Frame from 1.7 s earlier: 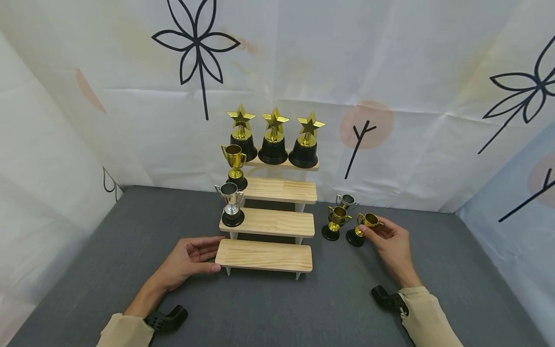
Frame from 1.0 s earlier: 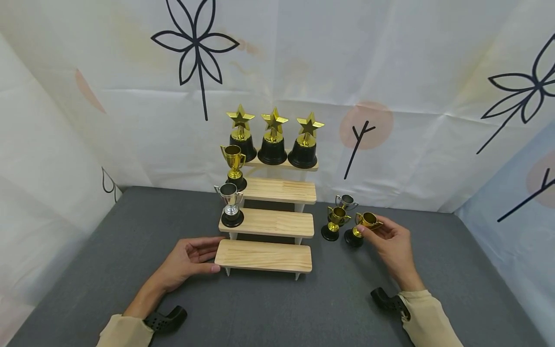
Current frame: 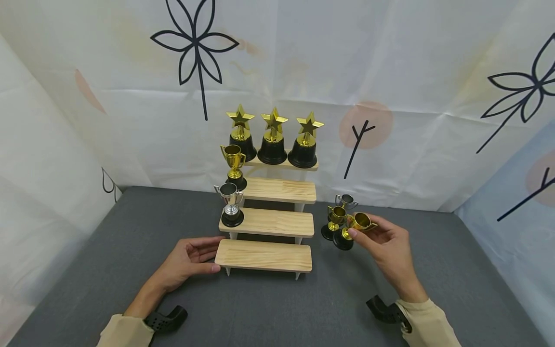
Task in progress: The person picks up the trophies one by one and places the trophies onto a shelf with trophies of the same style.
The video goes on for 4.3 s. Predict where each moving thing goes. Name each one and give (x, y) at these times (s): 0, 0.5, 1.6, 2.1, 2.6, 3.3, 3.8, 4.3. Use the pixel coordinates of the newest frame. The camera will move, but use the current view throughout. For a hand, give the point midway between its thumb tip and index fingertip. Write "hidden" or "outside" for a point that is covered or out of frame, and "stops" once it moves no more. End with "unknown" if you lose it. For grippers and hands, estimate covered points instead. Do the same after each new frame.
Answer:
gold cup trophy: (351, 231) (349, 233) (333, 224) (316, 215) (300, 203) (283, 186) (277, 178) (274, 176)
right hand: (353, 225) (352, 228) (335, 219) (316, 208) (299, 197) (279, 176) (271, 169) (268, 165)

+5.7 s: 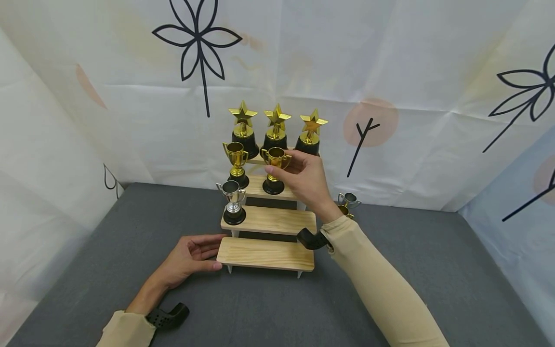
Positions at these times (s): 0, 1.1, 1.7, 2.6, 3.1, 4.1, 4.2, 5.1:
right hand: (268, 162) (280, 155) (299, 162) (331, 191) (344, 200) (349, 202) (349, 202) (337, 211)

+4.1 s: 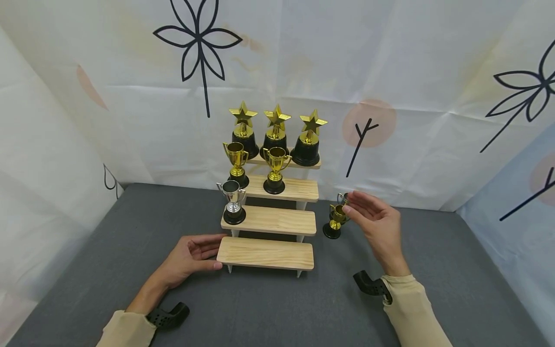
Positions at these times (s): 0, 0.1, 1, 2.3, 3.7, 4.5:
gold cup trophy: (336, 222) (336, 222) (335, 222) (337, 218) (350, 213) (354, 214)
right hand: (349, 201) (348, 202) (337, 210) (339, 208) (355, 204) (361, 206)

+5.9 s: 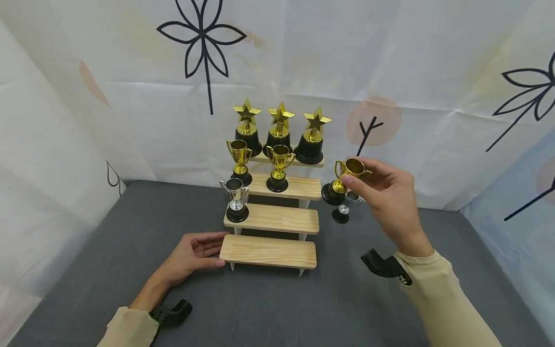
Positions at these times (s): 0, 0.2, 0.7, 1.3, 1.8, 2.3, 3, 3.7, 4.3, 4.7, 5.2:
gold cup trophy: (343, 181) (339, 177) (328, 169) (316, 164) (313, 169) (310, 173) stops
right hand: (345, 171) (343, 164) (330, 154) (316, 148) (312, 154) (310, 156) (310, 156) (313, 158) (320, 161) (328, 170) (332, 184)

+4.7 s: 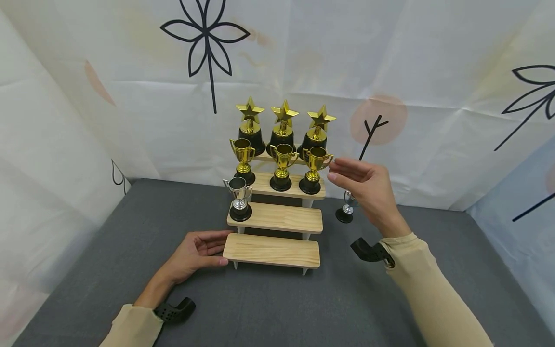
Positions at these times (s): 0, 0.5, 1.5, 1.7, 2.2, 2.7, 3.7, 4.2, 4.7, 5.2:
right hand: (332, 169) (336, 183) (345, 196) (349, 196) (363, 192) (371, 192) (355, 196) stops

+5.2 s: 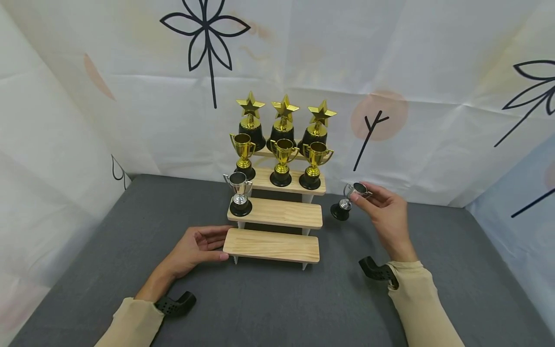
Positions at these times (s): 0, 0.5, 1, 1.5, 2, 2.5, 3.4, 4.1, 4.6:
silver cup trophy: (348, 201) (351, 201) (346, 206) (335, 215) (319, 226) (313, 227) (292, 212) (280, 202) (278, 199)
right hand: (355, 190) (361, 190) (355, 195) (343, 206) (325, 216) (317, 217) (294, 201) (279, 190) (277, 187)

